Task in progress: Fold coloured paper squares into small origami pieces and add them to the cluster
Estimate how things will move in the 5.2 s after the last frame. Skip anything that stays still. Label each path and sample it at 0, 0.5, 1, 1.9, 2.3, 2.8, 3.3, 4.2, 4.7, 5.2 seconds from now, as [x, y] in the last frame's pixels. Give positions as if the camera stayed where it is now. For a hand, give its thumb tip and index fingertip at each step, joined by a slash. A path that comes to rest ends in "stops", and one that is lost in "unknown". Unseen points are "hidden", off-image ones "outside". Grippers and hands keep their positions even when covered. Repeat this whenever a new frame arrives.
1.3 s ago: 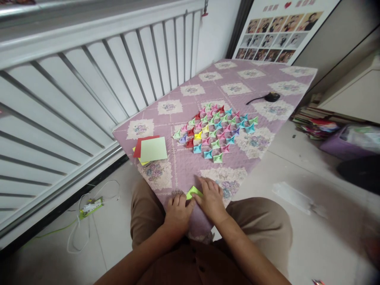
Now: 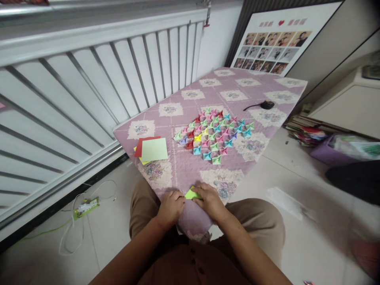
lime green folded paper: [191, 194] [191, 193] [192, 190] [192, 184] [198, 181] [199, 180] [204, 178] [198, 186] [197, 189] [196, 194]
left hand: [185, 202]/[187, 201] [186, 198]/[188, 195] [186, 194]/[189, 195] [191, 187]/[194, 181] [190, 190]/[193, 191] [192, 191]/[196, 182] [196, 181]/[196, 180] [192, 186]/[196, 182] [191, 191]/[198, 183] [191, 192]/[196, 189]
right hand: [195, 198]/[191, 190] [194, 196]/[192, 190] [196, 193]/[194, 192] [197, 187]/[194, 187] [202, 183]/[202, 188] [200, 185]/[202, 191] [200, 181]/[200, 182] [200, 187]/[196, 186] [203, 190]/[198, 184] [201, 192]/[197, 185]

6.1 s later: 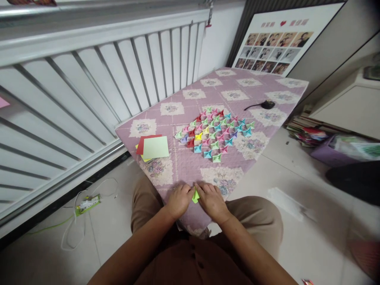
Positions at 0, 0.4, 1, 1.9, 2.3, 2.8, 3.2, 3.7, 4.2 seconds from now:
left hand: [191, 194]/[195, 189] [191, 195]/[194, 192] [190, 200]/[194, 194] [192, 210]/[197, 199] [192, 211]/[196, 201] [191, 215]/[197, 204] [191, 214]/[196, 203] [191, 215]/[197, 204] [188, 208]/[195, 199]
right hand: [199, 195]/[194, 184] [200, 197]/[194, 189] [202, 201]/[194, 193] [200, 212]/[196, 198] [199, 194]/[197, 185] [186, 183]/[188, 171] [187, 182]/[189, 171] [190, 179]/[190, 170] [200, 201]/[195, 197]

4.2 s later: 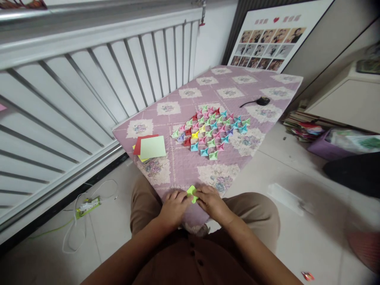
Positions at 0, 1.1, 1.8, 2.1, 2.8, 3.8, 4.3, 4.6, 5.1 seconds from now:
left hand: [185, 206]/[192, 197] [188, 196]/[187, 197] [187, 191]/[184, 193] [187, 190]/[184, 191] [188, 190]/[183, 191] [186, 192]/[183, 190] stops
right hand: [198, 198]/[193, 195] [198, 196]/[197, 195] [197, 191]/[199, 193] [197, 190]/[200, 193] [197, 189]/[201, 194] [199, 191]/[201, 193] [202, 192]/[202, 193] [200, 192]/[203, 192] [197, 196]/[193, 193]

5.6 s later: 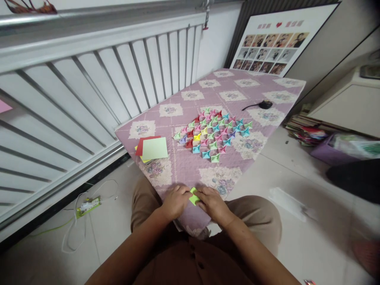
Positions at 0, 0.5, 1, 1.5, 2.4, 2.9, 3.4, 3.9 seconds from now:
left hand: [188, 199]/[192, 196] [191, 200]/[190, 197] [192, 203]/[192, 196] [191, 193]/[192, 197] [188, 194]/[189, 194] [188, 198]/[187, 199] [187, 201]/[189, 197] [187, 209]/[194, 201]
right hand: [198, 203]/[193, 193] [197, 207]/[193, 192] [197, 203]/[193, 192] [199, 194]/[198, 198] [199, 194]/[198, 196] [200, 198]/[198, 201] [199, 200]/[197, 199] [202, 202]/[196, 198]

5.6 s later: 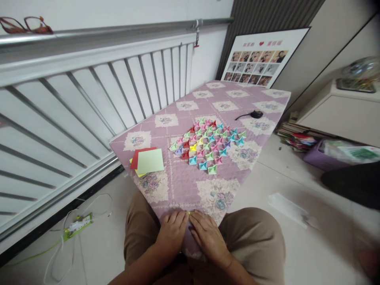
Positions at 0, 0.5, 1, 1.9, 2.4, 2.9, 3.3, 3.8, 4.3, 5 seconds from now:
lime green folded paper: [188, 213] [190, 214] [192, 217] [192, 217] [192, 218] [191, 217] [189, 215] [191, 217] [187, 223] [185, 221]
left hand: [185, 227]/[188, 215] [187, 225]/[189, 213] [185, 223]/[190, 215] [186, 228]/[188, 218] [186, 220]/[188, 216] [187, 215]/[188, 213] [183, 212]/[186, 213] [184, 218]/[184, 220] [186, 221]/[187, 212] [187, 225]/[189, 215]
right hand: [194, 227]/[188, 216] [198, 228]/[188, 215] [201, 232]/[192, 217] [200, 232]/[196, 215] [198, 223]/[194, 213] [197, 217]/[194, 214] [195, 214]/[193, 215] [190, 224]/[188, 214] [191, 225]/[190, 225] [191, 226]/[191, 223]

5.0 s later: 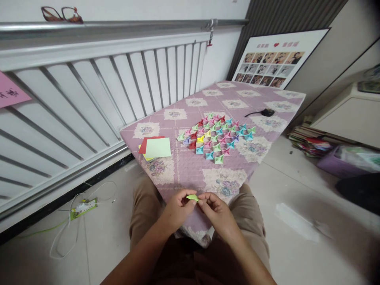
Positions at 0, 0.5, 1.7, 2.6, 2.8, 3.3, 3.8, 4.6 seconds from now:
lime green folded paper: [192, 197] [195, 201] [192, 203] [189, 201] stops
left hand: [194, 201]/[197, 193] [193, 206]/[200, 197] [186, 201]/[191, 201] [184, 208]/[188, 203] [185, 218]/[190, 207] [186, 219]/[190, 208] [185, 218]/[189, 208] [183, 204]/[189, 202]
right hand: [199, 200]/[198, 200] [201, 202]/[198, 202] [197, 202]/[194, 202] [194, 206]/[188, 202] [194, 206]/[188, 203] [185, 192]/[189, 177] [189, 190]/[191, 178] [192, 206]/[189, 203]

